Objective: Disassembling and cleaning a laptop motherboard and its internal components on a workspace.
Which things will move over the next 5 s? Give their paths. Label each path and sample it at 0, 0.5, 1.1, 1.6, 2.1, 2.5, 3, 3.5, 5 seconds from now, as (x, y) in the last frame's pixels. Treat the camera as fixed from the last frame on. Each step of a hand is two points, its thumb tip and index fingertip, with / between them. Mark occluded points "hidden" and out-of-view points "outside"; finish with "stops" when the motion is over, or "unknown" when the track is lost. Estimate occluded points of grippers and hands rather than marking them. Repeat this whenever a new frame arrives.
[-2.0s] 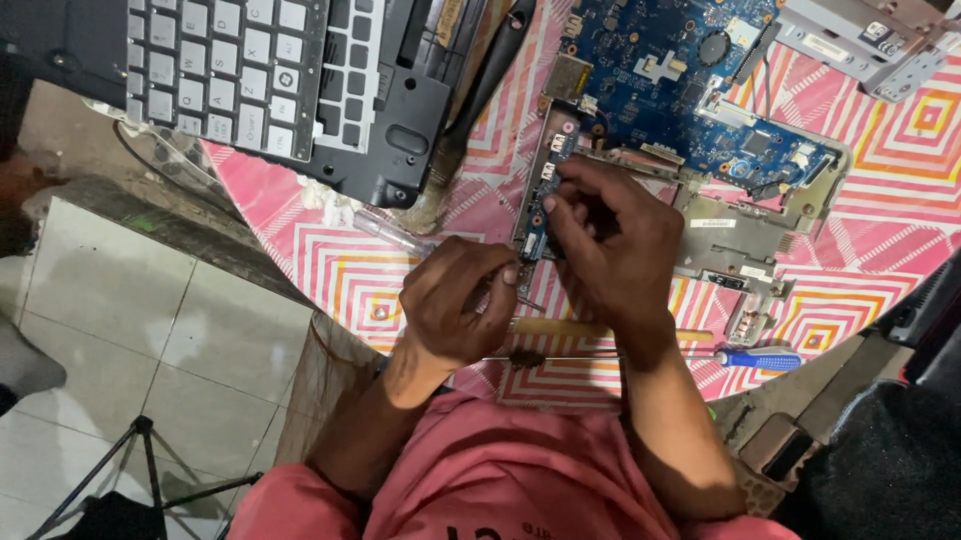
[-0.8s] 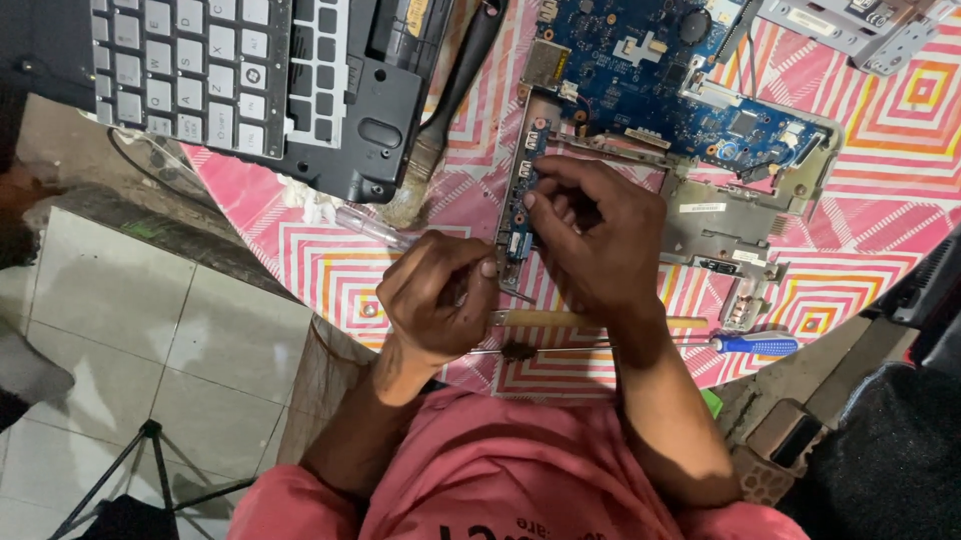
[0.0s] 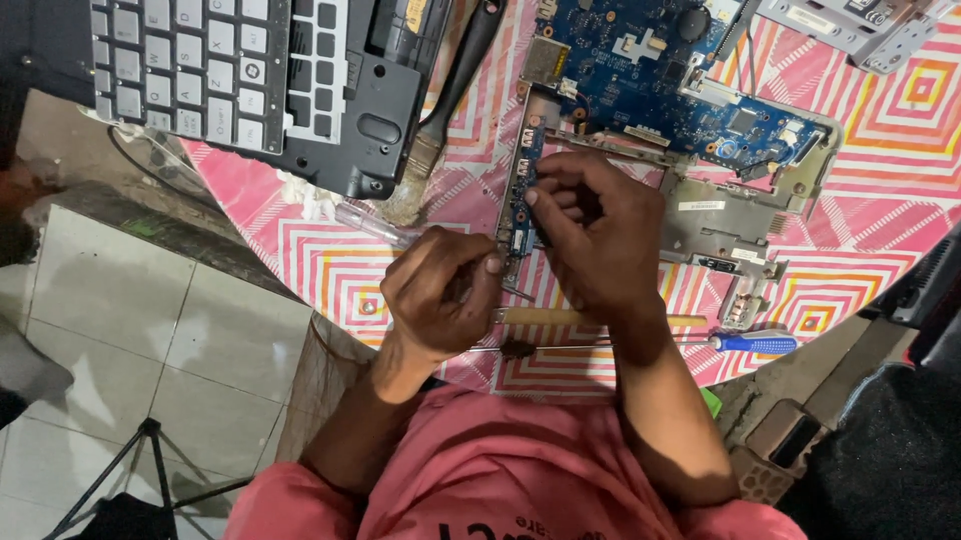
narrow blue USB and audio port board: (526, 183) (527, 184) (533, 180) (538, 184) (536, 191) (541, 190) (595, 156) (550, 179) (529, 162)
left hand: (495, 249)/(500, 252) (534, 258)/(508, 251) (524, 260)/(513, 258) (521, 263)/(516, 265) (520, 260)/(516, 262) (512, 264)/(517, 251) (508, 248)/(501, 237) (517, 253)/(505, 245) (499, 253)/(494, 253)
right hand: (533, 193)/(535, 173) (538, 196)/(549, 184) (550, 190)/(565, 164) (552, 185)/(569, 140) (549, 183)/(557, 144) (551, 185)/(573, 119) (619, 220)/(644, 205) (566, 219)/(566, 232) (520, 230)/(516, 201)

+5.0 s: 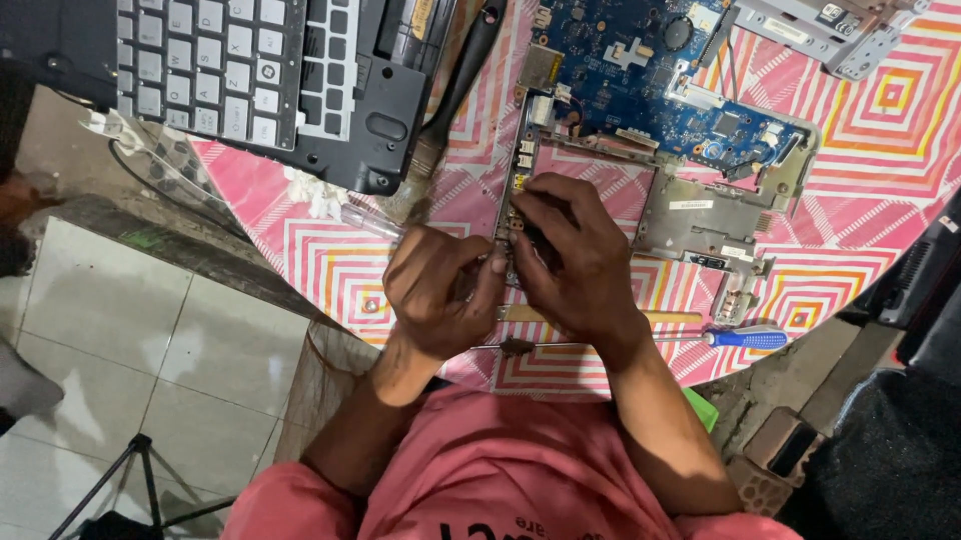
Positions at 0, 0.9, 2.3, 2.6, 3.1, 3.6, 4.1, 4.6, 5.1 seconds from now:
large blue laptop motherboard: (646, 78) (646, 78) (673, 61) (675, 60) (671, 72) stops
left hand: (497, 247)/(492, 248) (500, 246)/(495, 251) (507, 241)/(509, 218) (507, 242)/(508, 220) (494, 247)/(505, 215) (492, 244)/(506, 220) (504, 243)/(510, 212) (519, 244)/(515, 205) (531, 252)/(514, 181)
right hand: (516, 228)/(512, 201) (523, 214)/(512, 198) (675, 86)/(730, 72) (678, 81)/(730, 57) (531, 192)/(527, 139) (518, 194)/(520, 141) (540, 188)/(535, 154) (529, 192)/(527, 160) (529, 188)/(520, 157)

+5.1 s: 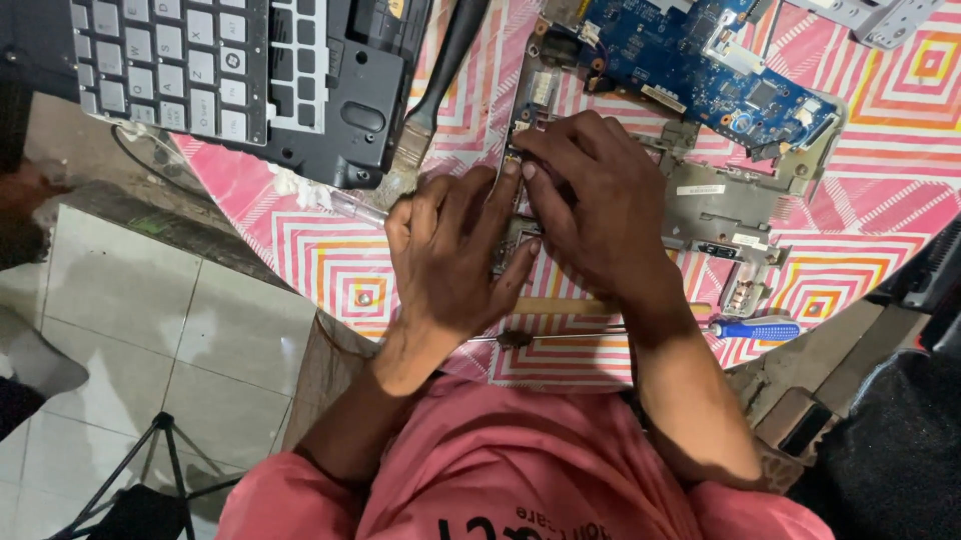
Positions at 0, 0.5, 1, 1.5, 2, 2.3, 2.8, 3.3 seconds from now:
left hand: (532, 241)/(513, 164) (537, 232)/(514, 162) (522, 181)/(509, 135) (534, 158)/(529, 137) (538, 134)/(522, 135) (540, 134)/(515, 119) (543, 135)/(530, 117) (532, 155)/(531, 115)
right hand: (528, 173)/(517, 138) (541, 167)/(524, 128) (553, 169)/(531, 132) (569, 151)/(536, 128) (561, 158)/(531, 125) (560, 159)/(527, 126) (554, 158)/(528, 121) (558, 162)/(536, 119)

